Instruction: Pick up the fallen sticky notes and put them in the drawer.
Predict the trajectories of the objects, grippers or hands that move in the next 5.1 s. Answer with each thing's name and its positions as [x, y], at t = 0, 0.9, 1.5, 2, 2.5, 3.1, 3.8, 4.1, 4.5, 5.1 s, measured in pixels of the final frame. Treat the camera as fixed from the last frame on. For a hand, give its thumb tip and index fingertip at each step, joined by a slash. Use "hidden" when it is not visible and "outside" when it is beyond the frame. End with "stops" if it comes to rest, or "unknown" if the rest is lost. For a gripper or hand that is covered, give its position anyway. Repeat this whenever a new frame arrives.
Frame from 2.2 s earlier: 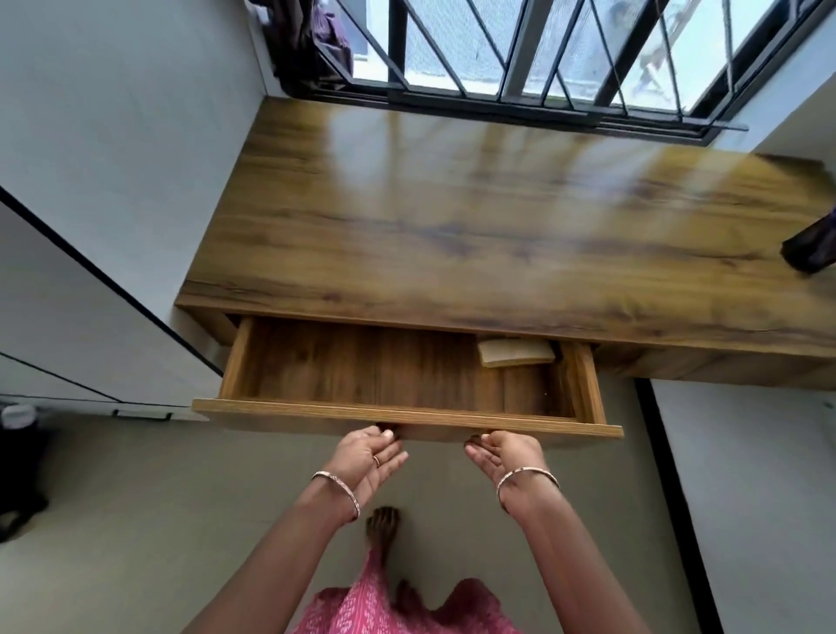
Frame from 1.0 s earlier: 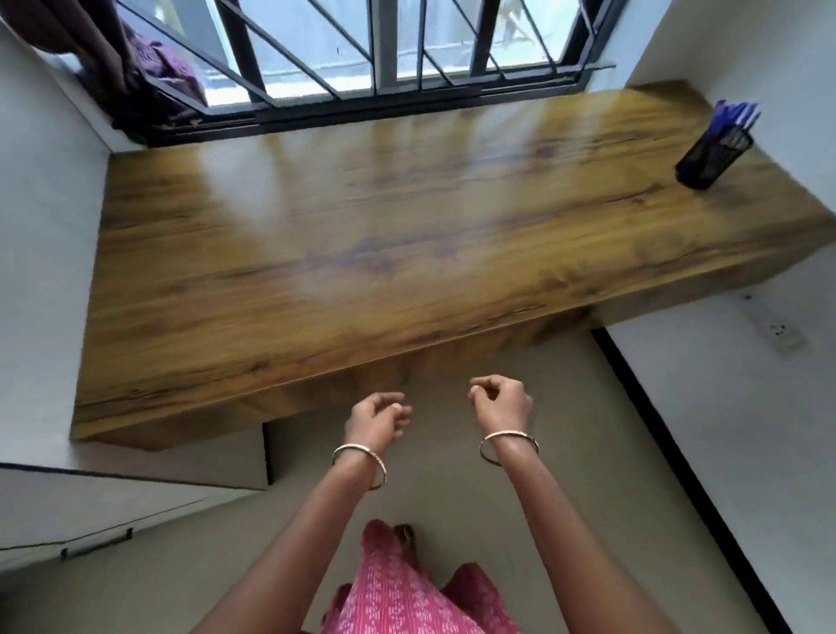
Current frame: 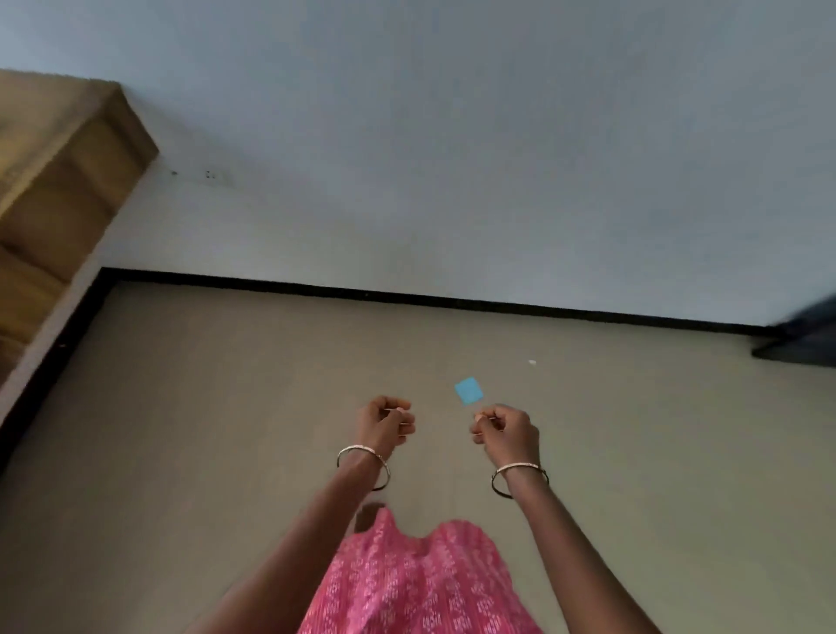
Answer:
blue sticky note pad: [469, 390] [469, 390] [475, 392] [478, 393] [485, 385] [458, 335] [38, 471] outside outside outside
green sticky note pad: [508, 420] [508, 420] [511, 421] [510, 420] [522, 395] [512, 319] [138, 375] outside outside outside
left hand: [398, 416]/[409, 411] [483, 368]/[483, 371] [476, 395]/[465, 379] [479, 394]/[472, 390] [487, 382]/[479, 383] [461, 337]/[450, 333] [38, 481]/[10, 480] outside outside outside
right hand: [480, 425]/[473, 427] [540, 410]/[538, 407] [506, 423]/[522, 430] [505, 420]/[511, 429] [520, 400]/[524, 400] [514, 323]/[517, 324] [144, 380]/[142, 373] outside outside outside

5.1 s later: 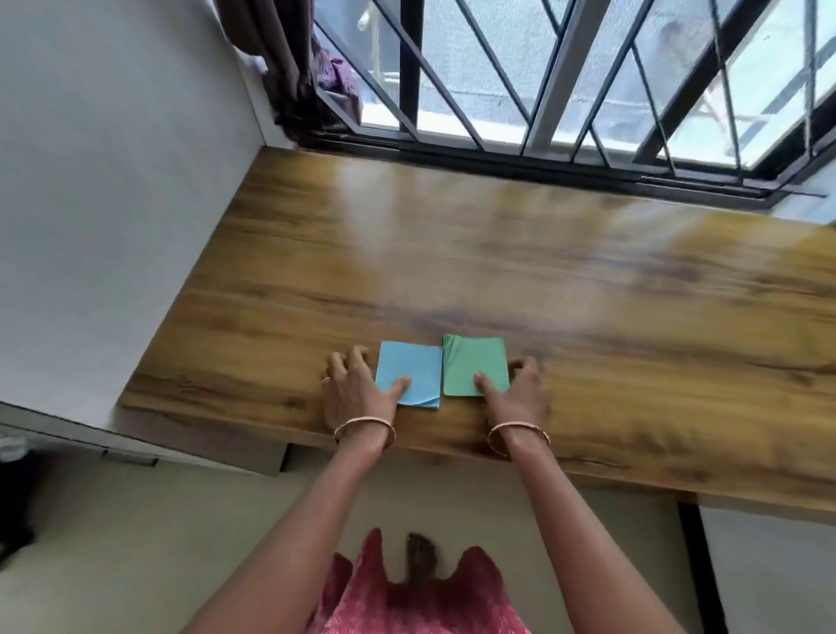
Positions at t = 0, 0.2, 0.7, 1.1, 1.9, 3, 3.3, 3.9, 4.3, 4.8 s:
wooden desk drawer: [438, 459] [438, 459] [438, 459] [398, 453] [377, 535] [352, 588] stops
blue sticky note pad: [409, 374] [409, 374] [409, 374] [409, 374] [409, 374] [408, 375] [412, 373] [401, 372] [428, 385] hidden
green sticky note pad: [475, 365] [476, 369] [476, 369] [476, 369] [476, 369] [474, 372] [474, 368] [442, 375] [430, 382] [455, 535]
left hand: [404, 377]/[367, 359] [375, 380]/[362, 391] [333, 441]/[359, 446] [305, 444]/[355, 439] [271, 606]/[328, 609] [415, 385]/[363, 379] [422, 393]/[367, 376] [391, 387]/[389, 373] [403, 402]/[404, 381] [431, 547]/[431, 529]
right hand: [475, 374]/[507, 370] [498, 385]/[529, 398] [489, 477]/[460, 474] [487, 463]/[468, 468] outside [471, 383]/[504, 389] [462, 380]/[511, 381] [443, 391]/[445, 383] [440, 387]/[461, 372] [462, 551]/[495, 516]

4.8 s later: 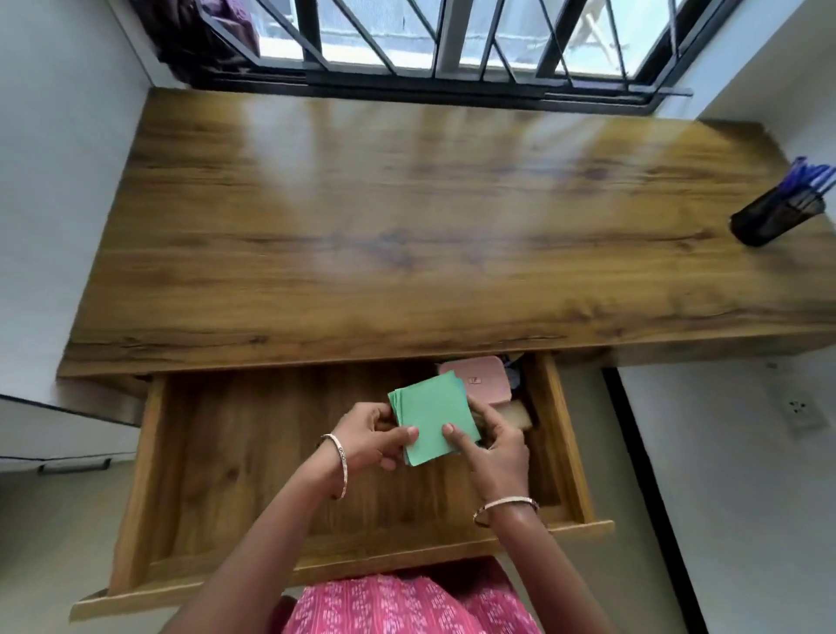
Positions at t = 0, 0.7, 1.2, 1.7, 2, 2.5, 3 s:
wooden desk drawer: [346, 484] [346, 484] [346, 484] [346, 484] [346, 484] [348, 477] [348, 408]
green sticky note pad: [435, 417] [501, 474] [512, 469] [518, 470] stops
left hand: [417, 430]/[414, 420] [479, 483]/[471, 480] [491, 482]/[484, 478] [484, 465]/[472, 475] [432, 498]/[424, 507] [369, 568]/[341, 543] [351, 441]/[344, 440]
right hand: [443, 425]/[466, 393] [534, 484]/[534, 474] [550, 486]/[540, 480] [540, 497]/[537, 496] [474, 544]/[503, 582] [453, 537]/[454, 548] [443, 434]/[442, 434]

